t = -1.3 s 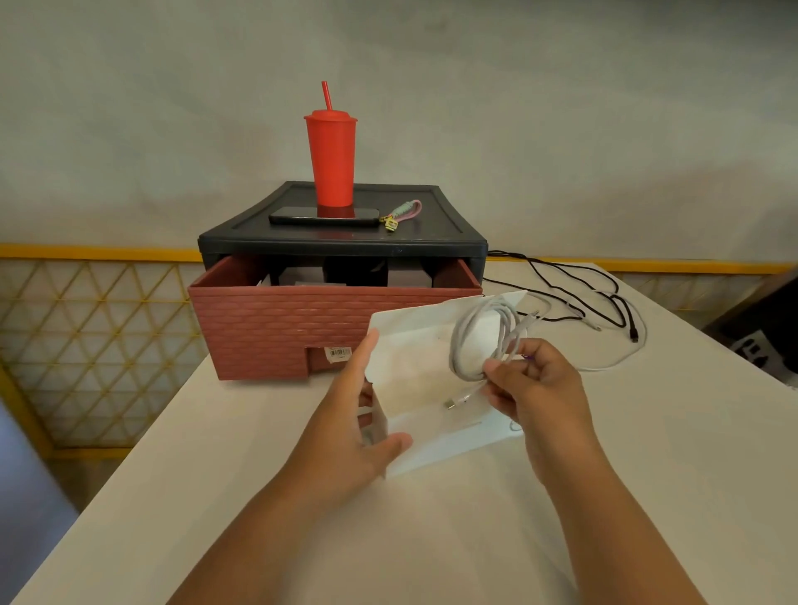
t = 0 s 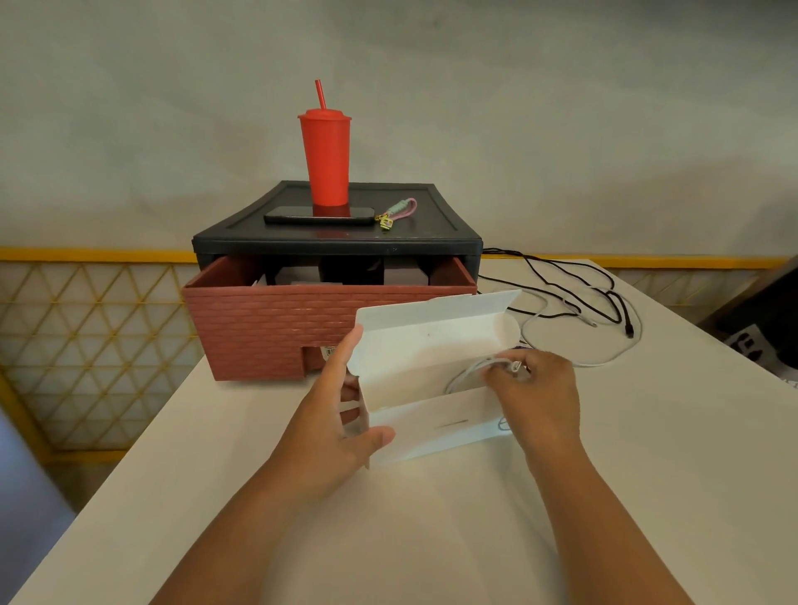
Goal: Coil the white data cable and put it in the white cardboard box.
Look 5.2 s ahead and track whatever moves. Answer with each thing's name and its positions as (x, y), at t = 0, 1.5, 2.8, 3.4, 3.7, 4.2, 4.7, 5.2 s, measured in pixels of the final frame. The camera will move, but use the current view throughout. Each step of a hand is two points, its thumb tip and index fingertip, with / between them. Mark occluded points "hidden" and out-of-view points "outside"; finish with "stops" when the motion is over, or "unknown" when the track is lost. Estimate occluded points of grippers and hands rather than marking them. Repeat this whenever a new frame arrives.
white cardboard box: (434, 380) (418, 384) (386, 366) stops
white data cable: (480, 374) (418, 347) stops
white data cable: (605, 362) (605, 362) (566, 365) (532, 426) (480, 466) (503, 469) (501, 430) (502, 476)
left hand: (397, 428)/(359, 330) (367, 403)/(341, 326) (382, 391)/(371, 337) (414, 422)/(423, 383) (470, 480)/(477, 464) (449, 474)/(416, 476) (440, 484)/(393, 480) (429, 452)/(372, 465)
right hand: (480, 365)/(483, 359) (445, 381)/(438, 347) (544, 374)/(556, 369) (474, 468)/(516, 483) (461, 479)/(449, 489) (585, 394)/(592, 391) (607, 360)/(649, 331) (660, 382)/(640, 337)

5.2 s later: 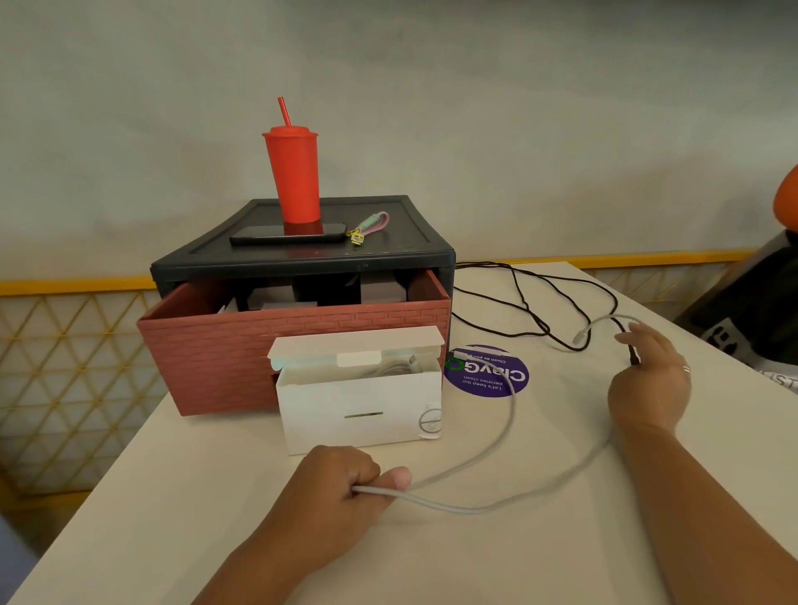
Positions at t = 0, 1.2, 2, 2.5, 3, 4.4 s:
white data cable: (486, 499) (367, 548) (425, 517) (410, 489) (415, 455) (362, 511)
left hand: (406, 481)/(349, 498) (267, 427)/(308, 390) (428, 496)/(451, 486) (478, 506)/(491, 542) (339, 403)/(400, 404) (334, 379)/(323, 329)
right hand: (640, 384)/(618, 340) (438, 488)/(455, 508) (471, 440)/(418, 428) (484, 407)/(448, 355) (462, 387)/(457, 395) (332, 510)/(322, 488)

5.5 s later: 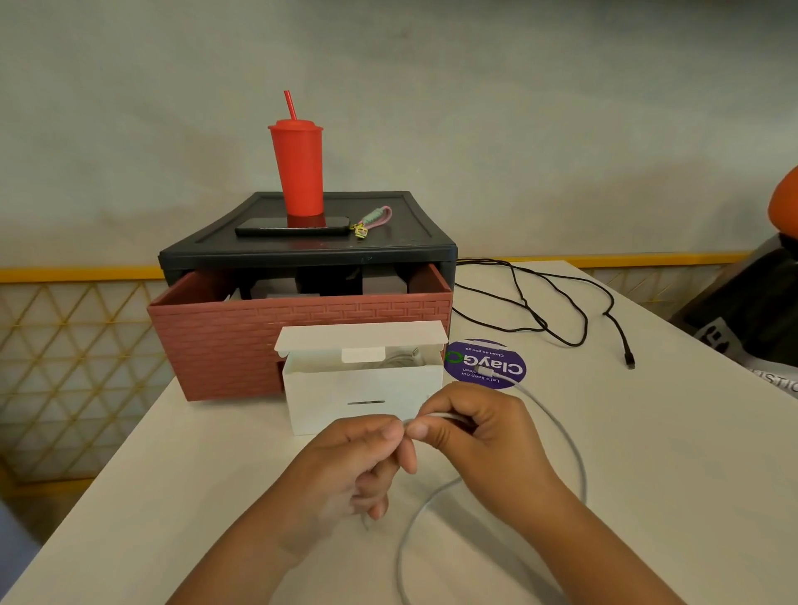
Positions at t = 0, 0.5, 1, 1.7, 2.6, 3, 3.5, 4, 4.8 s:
white data cable: (430, 443) (405, 451) (382, 433) (359, 441) (396, 467) (413, 451) (411, 452) (422, 445) (433, 439)
left hand: (403, 428)/(415, 474) (396, 444)/(413, 483) (351, 401)/(398, 395) (364, 385)/(384, 365) (392, 429)/(386, 463) (433, 475)/(420, 456) (442, 440)/(442, 415) (422, 455)/(409, 415) (384, 451)/(411, 465)
right hand: (404, 422)/(408, 434) (401, 423)/(403, 431) (388, 425)/(380, 424) (369, 504)/(337, 466) (406, 426)/(405, 446) (418, 394)/(431, 441) (422, 391)/(417, 419) (421, 391)/(446, 422) (422, 389)/(464, 426)

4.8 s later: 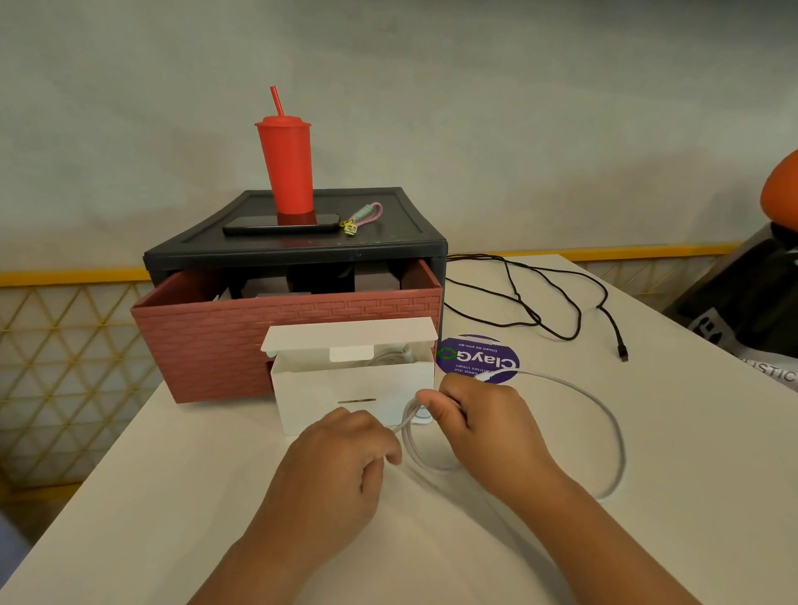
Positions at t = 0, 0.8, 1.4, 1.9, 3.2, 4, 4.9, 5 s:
white data cable: (424, 437) (411, 430) (411, 431) (402, 465) (306, 393) (293, 373) (302, 383) (292, 383)
left hand: (374, 450)/(401, 463) (409, 436)/(406, 439) (413, 464)/(422, 425) (391, 412)/(408, 465) (273, 370)/(320, 350) (285, 372)/(287, 309) (287, 360)/(285, 319) (265, 356)/(277, 324)
right hand: (412, 387)/(455, 423) (417, 374)/(434, 422) (419, 368)/(426, 416) (398, 404)/(411, 437) (390, 446)/(385, 455) (389, 407)/(402, 429) (352, 453)/(347, 467) (362, 448)/(358, 458)

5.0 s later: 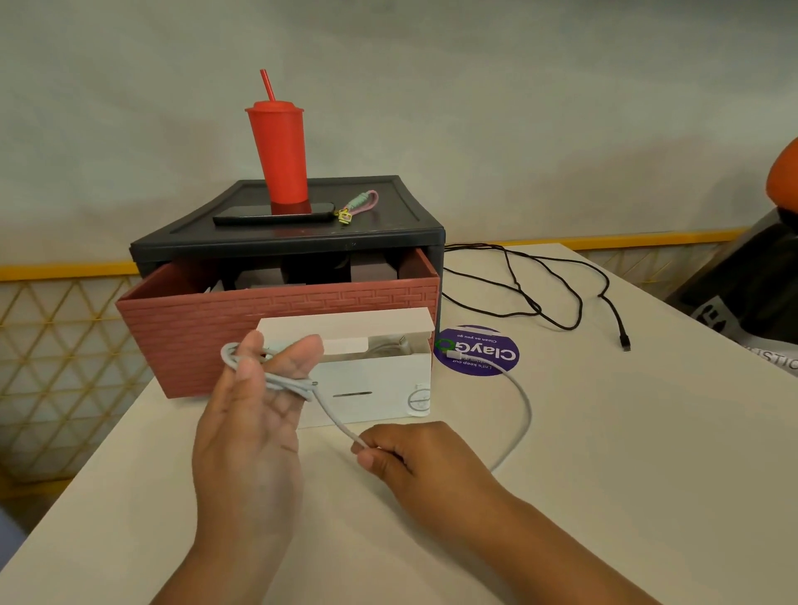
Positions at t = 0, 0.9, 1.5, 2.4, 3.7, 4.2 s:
white data cable: (281, 378) (349, 401) (374, 436) (332, 397) (386, 452) (401, 460)
left hand: (250, 350)/(264, 316) (381, 421)/(380, 398) (359, 402)/(394, 439) (286, 364)/(343, 355) (397, 423)/(373, 477) (413, 469)/(395, 474)
right hand: (355, 443)/(352, 454) (375, 420)/(404, 437) (412, 398)/(404, 408) (377, 436)/(360, 403) (365, 480)/(390, 473) (408, 465)/(406, 470)

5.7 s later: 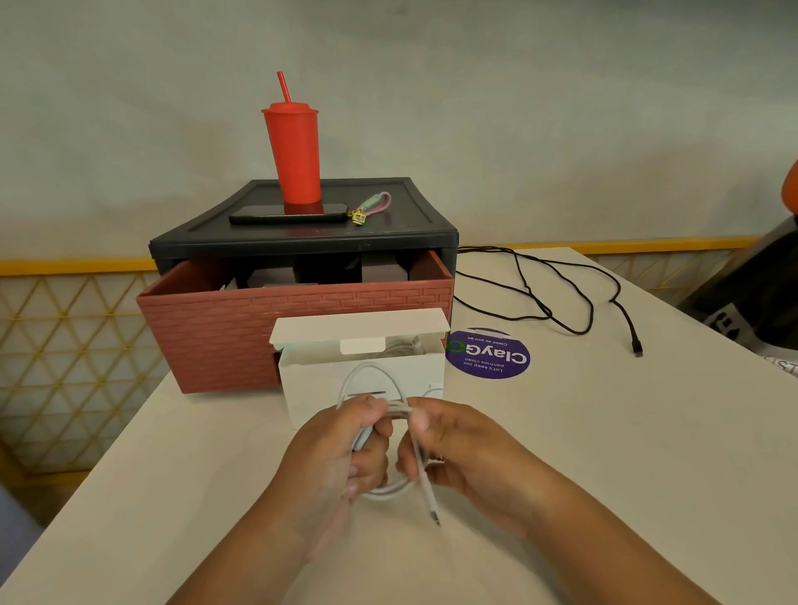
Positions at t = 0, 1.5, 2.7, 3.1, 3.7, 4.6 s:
white cardboard box: (362, 365) (362, 365) (362, 365) (362, 365) (360, 370) (423, 379)
white data cable: (387, 437) (397, 414) (386, 392) (403, 391) (415, 421) (415, 384)
left hand: (376, 400)/(387, 439) (383, 398)/(394, 415) (355, 386)/(375, 402) (376, 393)/(398, 404) (309, 384)/(298, 354) (388, 427)/(377, 341)
right hand: (393, 410)/(371, 427) (418, 425)/(411, 363) (417, 392)/(427, 426) (436, 369)/(431, 382) (432, 382)/(430, 344) (438, 385)/(431, 363)

